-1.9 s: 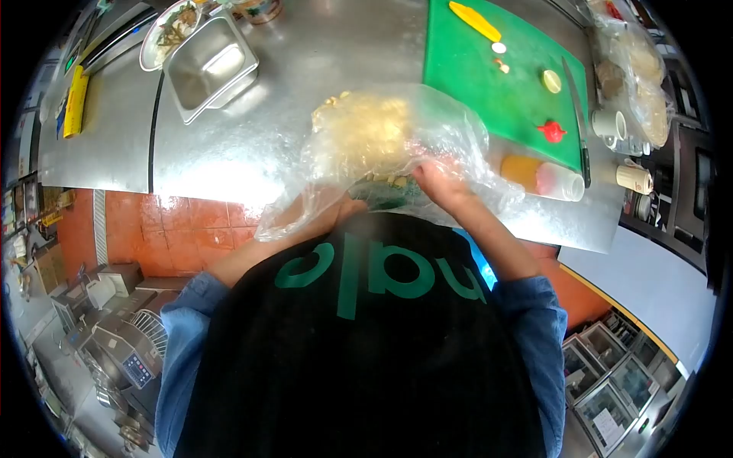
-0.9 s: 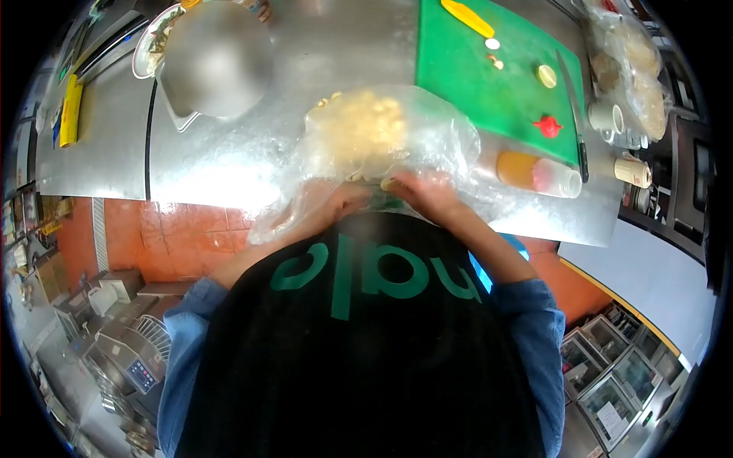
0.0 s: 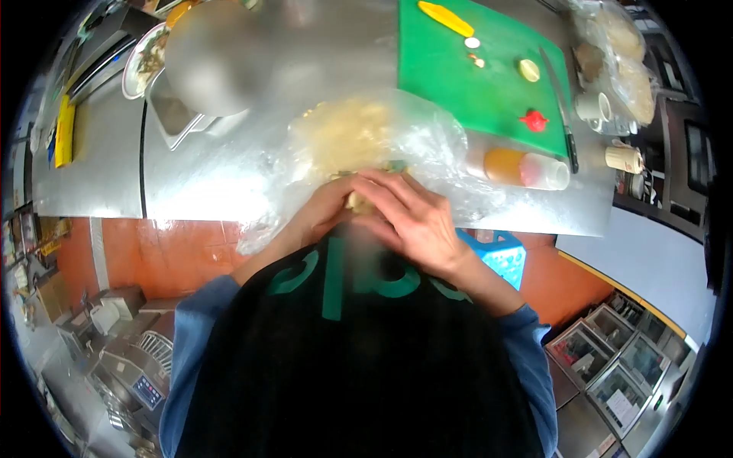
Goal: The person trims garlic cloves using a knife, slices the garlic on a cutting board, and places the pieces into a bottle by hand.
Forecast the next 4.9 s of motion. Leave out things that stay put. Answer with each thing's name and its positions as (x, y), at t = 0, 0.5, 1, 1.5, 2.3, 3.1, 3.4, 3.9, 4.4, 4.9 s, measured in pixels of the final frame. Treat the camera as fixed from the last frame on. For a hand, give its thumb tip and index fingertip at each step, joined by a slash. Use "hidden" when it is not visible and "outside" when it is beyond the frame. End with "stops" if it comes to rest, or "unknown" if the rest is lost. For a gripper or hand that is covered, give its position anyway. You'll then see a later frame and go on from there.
handful of peeled garlic cloves: (359, 202) (369, 207) (379, 195) (375, 193) (360, 174) (350, 230) (345, 252) (254, 443) (242, 453) (231, 455)
long chef's knife with black handle: (561, 108) (560, 103) (559, 105) (665, 191) (566, 159) (477, 114) (326, 278) (287, 415) (280, 436) (223, 427)
left hand: (361, 168)/(378, 175) (371, 185)/(391, 192) (378, 169)/(381, 171) (373, 167)/(377, 172) (357, 164)/(352, 159) (357, 148)/(350, 133) (338, 274)/(342, 254) (263, 456)/(256, 433) outside/(242, 447) (228, 456)/(226, 451)
right hand: (362, 217)/(361, 183) (574, 150)/(579, 141) (562, 149)/(568, 146) (647, 204)/(636, 214) (507, 276)/(507, 278) (467, 237)/(478, 240) (397, 294)/(406, 273) (291, 433)/(271, 424) (253, 450)/(236, 444) (216, 436)/(214, 430)

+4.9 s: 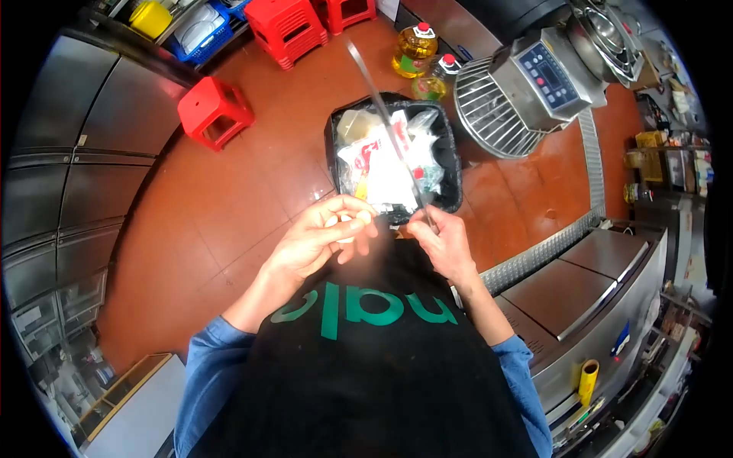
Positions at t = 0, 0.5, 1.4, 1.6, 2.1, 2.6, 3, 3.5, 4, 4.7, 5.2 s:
handful of peeled garlic cloves: (353, 223) (369, 161) (353, 167) (367, 168) (376, 163) (377, 156) (386, 157) (383, 163) (380, 171) (379, 179) (386, 178)
long chef's knife with black handle: (393, 140) (379, 97) (361, 94) (374, 88) (369, 91) (380, 89) (331, 144) (354, 141) (391, 89) (382, 108) (325, 172)
left hand: (362, 220)/(372, 211) (366, 139)/(394, 140) (351, 142)/(376, 144) (362, 147)/(379, 157) (374, 162)/(384, 162) (377, 158)/(388, 160) (367, 152)/(382, 155) (367, 159)/(376, 155) (383, 175)/(391, 172) (381, 183)/(390, 178) (376, 176)/(388, 175)
right hand: (405, 224)/(413, 230) (388, 187)/(396, 178) (361, 184)/(372, 169) (369, 181)/(382, 166) (386, 177)/(398, 162) (392, 178)/(409, 168) (371, 208)/(406, 199) (387, 207)/(416, 202) (400, 191)/(410, 179) (394, 208)/(417, 204) (374, 242)/(412, 230)

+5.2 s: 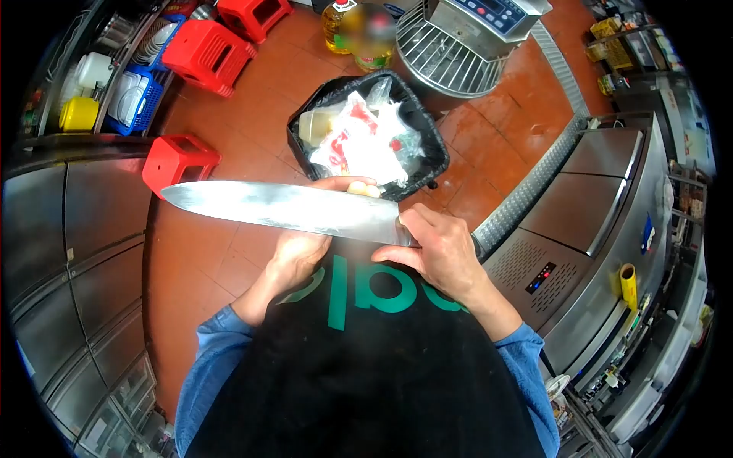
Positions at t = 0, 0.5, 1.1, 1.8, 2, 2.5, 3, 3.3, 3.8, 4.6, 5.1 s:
handful of peeled garlic cloves: (363, 189) (358, 202) (367, 219) (359, 199) (369, 199) (362, 195) (355, 192) (351, 190) (369, 207) (366, 192) (366, 204)
long chef's knife with black handle: (300, 210) (351, 123) (410, 130) (417, 89) (402, 119) (308, 172) (309, 189) (384, 127) (390, 104) (334, 112) (390, 120)
left hand: (352, 193)/(364, 182) (367, 208)/(374, 197) (382, 226)/(390, 219) (378, 207)/(386, 202) (368, 179)/(386, 184) (353, 186)/(366, 174) (350, 189)/(367, 176) (349, 178)/(359, 170) (372, 202)/(383, 196) (340, 151)/(376, 160) (368, 177)/(389, 176)
right hand: (377, 261)/(410, 230) (402, 225)/(421, 210) (403, 206)/(415, 196) (413, 188)/(412, 178) (409, 192)/(408, 180) (384, 222)/(407, 201) (379, 233)/(409, 209) (409, 197)/(421, 199) (392, 200)/(386, 192) (394, 192)/(407, 182) (386, 184)/(396, 179)

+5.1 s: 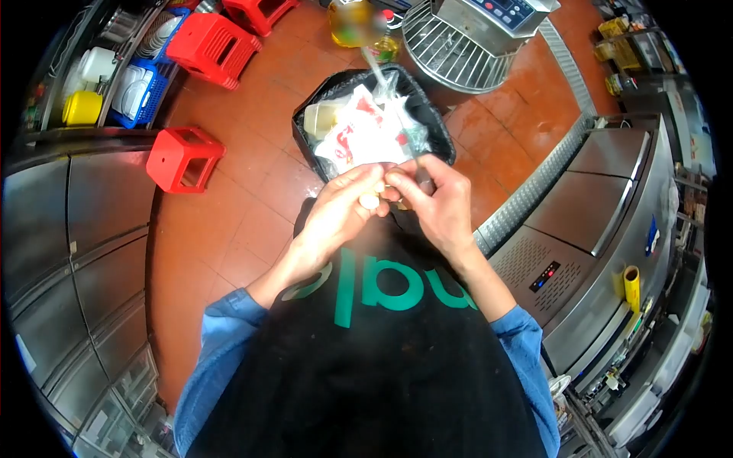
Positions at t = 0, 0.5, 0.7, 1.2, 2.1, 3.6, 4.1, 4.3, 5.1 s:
handful of peeled garlic cloves: (370, 197) (370, 191) (374, 187) hidden hidden (396, 252) (396, 369) (395, 395) (465, 449)
long chef's knife with black handle: (396, 112) (365, 102) (414, 119) (327, 174) (324, 174) (506, 231) (401, 300) (468, 383) outside
left hand: (373, 169)/(394, 169) (376, 172)/(388, 158) (374, 168)/(389, 154) (355, 160)/(367, 153) (357, 164)/(376, 161) (397, 263)/(425, 236) (374, 351)/(409, 335) (405, 396)/(401, 395) (449, 428)/(469, 434)
right hand: (391, 177)/(402, 172) (409, 199)/(427, 185) (411, 200)/(423, 195) (387, 229)/(413, 217) (390, 218)/(414, 203) (426, 272)/(432, 268) (392, 358)/(403, 357) (421, 407)/(428, 409) outside

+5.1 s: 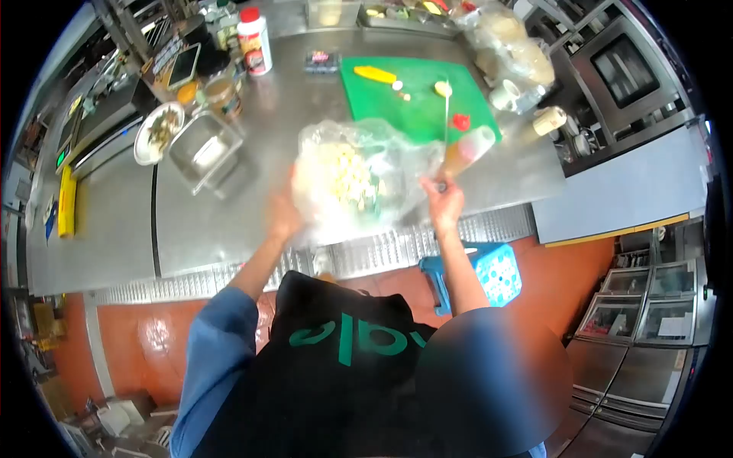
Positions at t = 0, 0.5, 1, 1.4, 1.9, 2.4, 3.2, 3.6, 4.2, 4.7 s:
clear plastic bag of peeled garlic: (357, 177) (319, 111) (269, 70) stops
handful of peeled garlic cloves: (272, 268) (281, 91) (301, 181) (336, 181) (378, 183) (357, 197) hidden hidden (368, 181) (358, 192)
long chef's knife with black handle: (446, 132) (406, 42) (530, 109) (523, 111) (466, 72) (268, 90) (388, 27) (377, 53) (437, 89) (414, 187)
plastic squeeze bottle with orange liquid: (467, 150) (467, 150) (467, 150) (464, 153) (437, 146) (320, 140) stops
green cutting board: (418, 101) (418, 101) (418, 101) (418, 101) (418, 101) (418, 101) (409, 115) (410, 140) (407, 150) (407, 150)
left hand: (317, 206)/(292, 166) (280, 63)/(283, 62) (298, 155)/(299, 157) (451, 155)/(443, 145) (380, 170)/(382, 169) (359, 183)/(361, 186) (378, 140)/(381, 147) (384, 165)/(385, 173) (379, 175)/(374, 173) (363, 187)/(358, 184)
right hand: (425, 178)/(437, 178) (386, 87)/(383, 90) (500, 145)/(510, 150) (479, 147)/(496, 144) (445, 130)/(455, 119) (321, 122)/(326, 102) (393, 57)/(403, 59) (391, 79)/(399, 77) (442, 113)/(446, 123) (449, 199)/(450, 189)

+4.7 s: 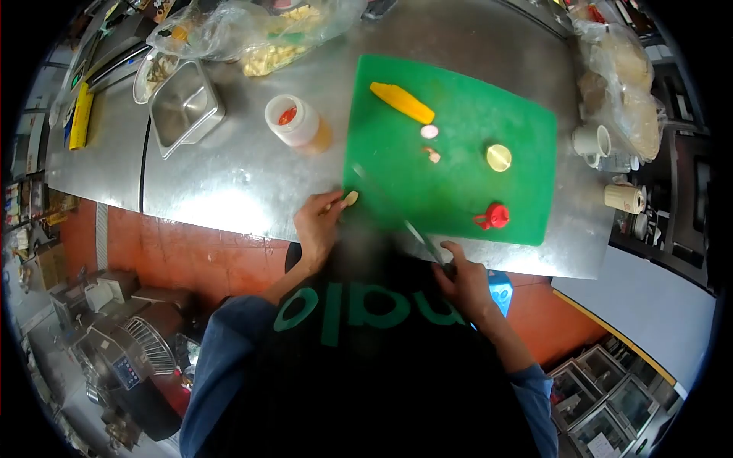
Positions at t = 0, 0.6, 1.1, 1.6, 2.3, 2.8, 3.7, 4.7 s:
handful of peeled garlic cloves: (333, 206) hidden hidden hidden hidden hidden (178, 267) hidden
long chef's knife with black handle: (407, 223) (537, 159) hidden hidden hidden hidden (537, 168) (537, 168)
wide steel cleaver: hidden hidden hidden hidden outside hidden (251, 346) (367, 214)
left hand: (342, 202)/(339, 194) (267, 237)/(273, 243) (156, 221)/(164, 227) (98, 184)/(102, 190) (91, 158)/(92, 158) (91, 161)/(92, 161) (183, 260)/(187, 269) (349, 200)/(359, 191)
right hand: (436, 265)/(446, 252) (535, 184)/(546, 171) (149, 112)/(148, 101) (71, 90)/(71, 89) outside unknown

